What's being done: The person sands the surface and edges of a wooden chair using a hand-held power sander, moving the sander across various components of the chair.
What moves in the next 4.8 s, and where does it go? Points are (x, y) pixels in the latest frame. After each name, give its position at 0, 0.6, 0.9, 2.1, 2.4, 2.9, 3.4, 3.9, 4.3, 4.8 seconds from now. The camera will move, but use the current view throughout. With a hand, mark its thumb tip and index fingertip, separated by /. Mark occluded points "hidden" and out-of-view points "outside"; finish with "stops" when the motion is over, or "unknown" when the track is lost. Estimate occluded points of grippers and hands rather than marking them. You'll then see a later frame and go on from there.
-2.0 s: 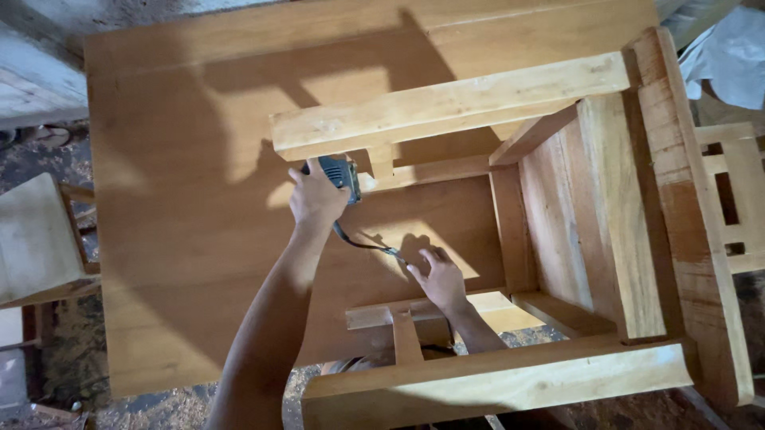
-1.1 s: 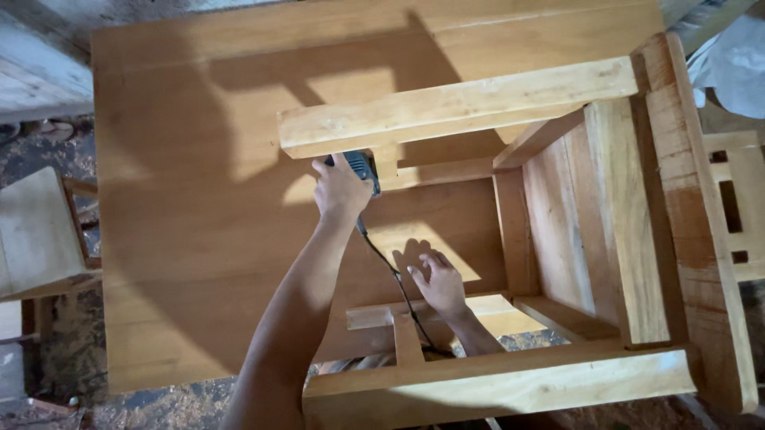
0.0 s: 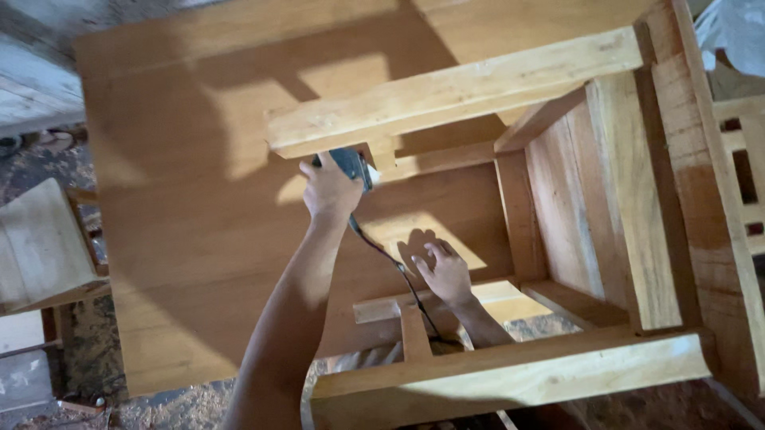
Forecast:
blue corded power sander: (349, 168) (323, 177) (337, 169) (357, 165) (357, 196) (384, 230) (383, 220) (375, 205) (368, 198) (378, 195)
left hand: (357, 179)/(317, 145) (330, 188)/(286, 155) (344, 178)/(305, 153) (362, 169)/(331, 135) (365, 212)/(330, 166) (391, 247)/(364, 213) (399, 246)/(374, 213) (387, 242)/(364, 203) (375, 229)/(354, 195) (394, 226)/(367, 188)
right hand: (415, 256)/(427, 246) (417, 257)/(428, 246) (418, 256)/(429, 244) (416, 258)/(427, 248) (420, 257)/(429, 247) (372, 248)/(386, 215) (388, 231)/(405, 196) (362, 222)/(393, 177) (351, 211)/(378, 169) (366, 204)/(392, 165)

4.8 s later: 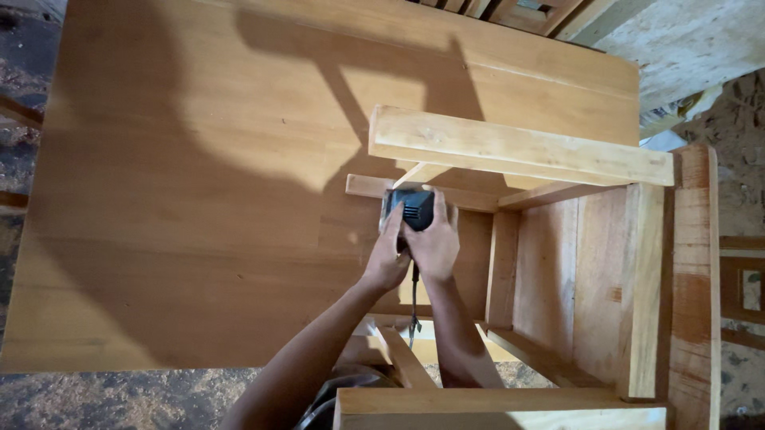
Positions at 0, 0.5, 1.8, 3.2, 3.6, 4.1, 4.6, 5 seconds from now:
blue corded power sander: (409, 210) (415, 210) (411, 208) (366, 177) (374, 174) (376, 179) stops
left hand: (409, 243)/(398, 200) (410, 246)/(403, 203) (400, 243)/(397, 199) (362, 205)/(348, 167) (372, 191)/(357, 153) (372, 197)/(355, 160) (386, 204)/(351, 179) (380, 198)/(353, 171)
right hand: (398, 215)/(435, 187) (403, 213)/(440, 187) (395, 210)/(439, 187) (358, 195)/(390, 160) (360, 193)/(391, 165) (365, 198)/(394, 170) (369, 204)/(378, 173) (367, 202)/(383, 177)

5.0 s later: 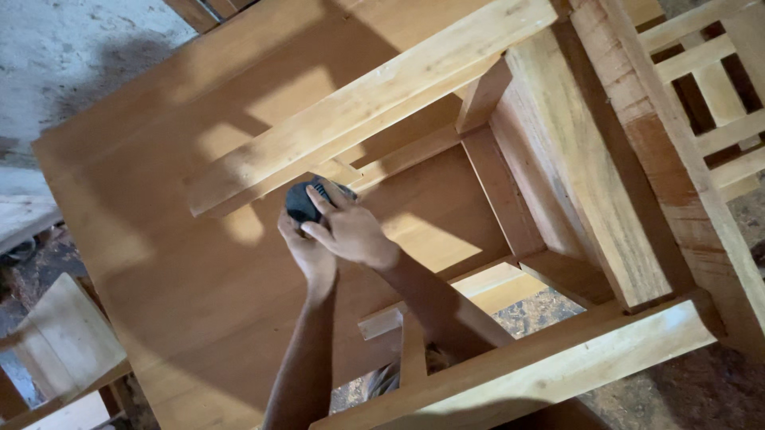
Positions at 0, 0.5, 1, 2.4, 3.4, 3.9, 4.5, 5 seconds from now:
blue corded power sander: (311, 201) (307, 191) (304, 195) (454, 302) (450, 330) (495, 346) (545, 403) (552, 426)
left hand: (325, 212)/(288, 204) (305, 197)/(304, 183) (316, 209)/(283, 195) (369, 340)/(368, 318) (387, 360)/(383, 336) (390, 370)/(385, 347) (454, 379)/(444, 359) (473, 409)/(460, 384)
right hand: (307, 227)/(318, 192) (283, 214)/(315, 169) (290, 225)/(310, 173) (476, 304)/(494, 256) (467, 309)/(492, 281) (503, 316)/(538, 274) (543, 372)/(576, 327) (544, 399)/(557, 343)

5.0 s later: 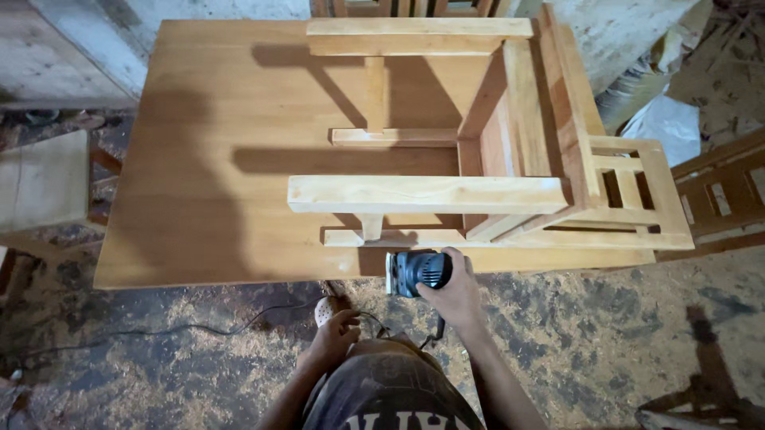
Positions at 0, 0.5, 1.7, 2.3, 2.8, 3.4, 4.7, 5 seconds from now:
blue corded power sander: (417, 272) (404, 272) (191, 153) (235, 151) (247, 161) (254, 111) stops
light wooden chair: (496, 153) (496, 153) (496, 153) (496, 153) (483, 157) (477, 149) (491, 82) (494, 78)
left hand: (357, 331)/(356, 311) (378, 325)/(380, 322) (253, 192)/(237, 192) (269, 201)/(249, 197) (255, 203)/(230, 204) (326, 228)/(317, 203) outside/(349, 7) outside/(349, 1)
right hand: (420, 287)/(446, 248) (402, 290)/(432, 251) (318, 287)/(327, 296) (410, 265)/(420, 271) (547, 252)/(544, 252) (557, 243)/(532, 242) (658, 186)/(651, 170) (664, 172)/(662, 162)

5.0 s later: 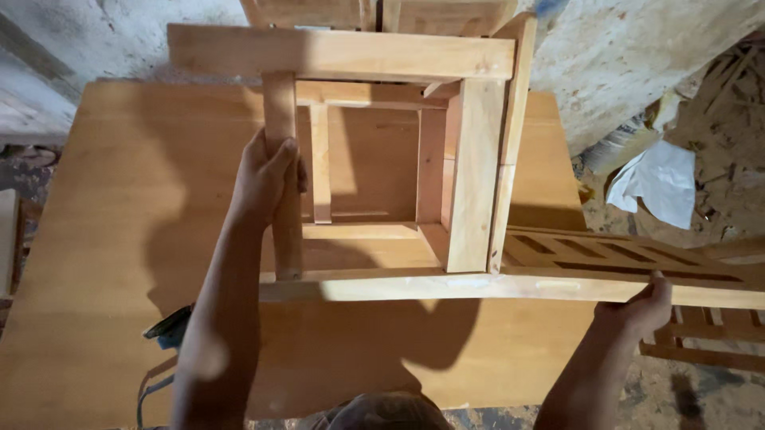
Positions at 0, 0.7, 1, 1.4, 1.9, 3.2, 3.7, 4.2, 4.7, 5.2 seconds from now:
blue corded power sander: (172, 327) (172, 327) (172, 327) (172, 327) (172, 327) (39, 419) (187, 410) (177, 407) (157, 385) (285, 334)
light wooden chair: (464, 191) (446, 227) (438, 230) (446, 227) (463, 228) stops
left hand: (292, 140)/(295, 138) (264, 177)/(265, 186) (267, 188)/(271, 202) (279, 179)/(282, 190) (136, 245)/(132, 244) (315, 423)/(311, 393) outside outside (364, 395)/(366, 382) (372, 374)/(383, 361)
right hand: (660, 277)/(656, 263) (703, 299)/(692, 318) (694, 296)/(684, 291) (708, 302)/(696, 306) (680, 374)/(656, 365) (326, 384)/(356, 365) (372, 412)/(415, 397) (372, 404)/(414, 381) (312, 355)/(338, 321) (342, 332)/(364, 297)

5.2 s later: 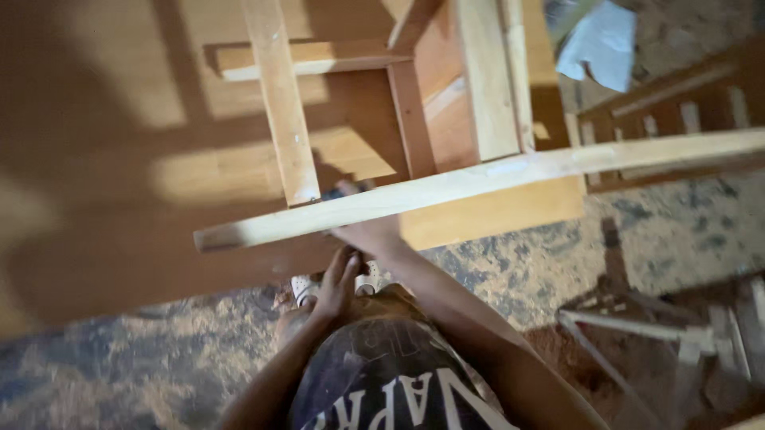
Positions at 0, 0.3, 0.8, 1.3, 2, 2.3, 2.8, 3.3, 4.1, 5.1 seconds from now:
blue corded power sander: (347, 192) (347, 198) (270, 215) (167, 237) (175, 232) (215, 218) (166, 238) (182, 217) (309, 186) (252, 183)
left hand: (355, 258)/(361, 246) (372, 225)/(394, 234) (351, 218)/(371, 230) (268, 222)/(301, 237) (266, 225)/(298, 238) (295, 227)/(297, 224) (285, 189)/(283, 171) (258, 188)/(254, 179) (313, 185)/(315, 168) (86, 250)/(116, 212)
right hand: (323, 222)/(341, 186) (361, 208)/(369, 180) (320, 190)/(330, 184) (249, 198)/(259, 191) (239, 202)/(252, 192) (283, 195)/(294, 187) (277, 185)/(288, 183) (247, 190)/(250, 188) (306, 182)/(307, 175) (259, 198)/(270, 191)

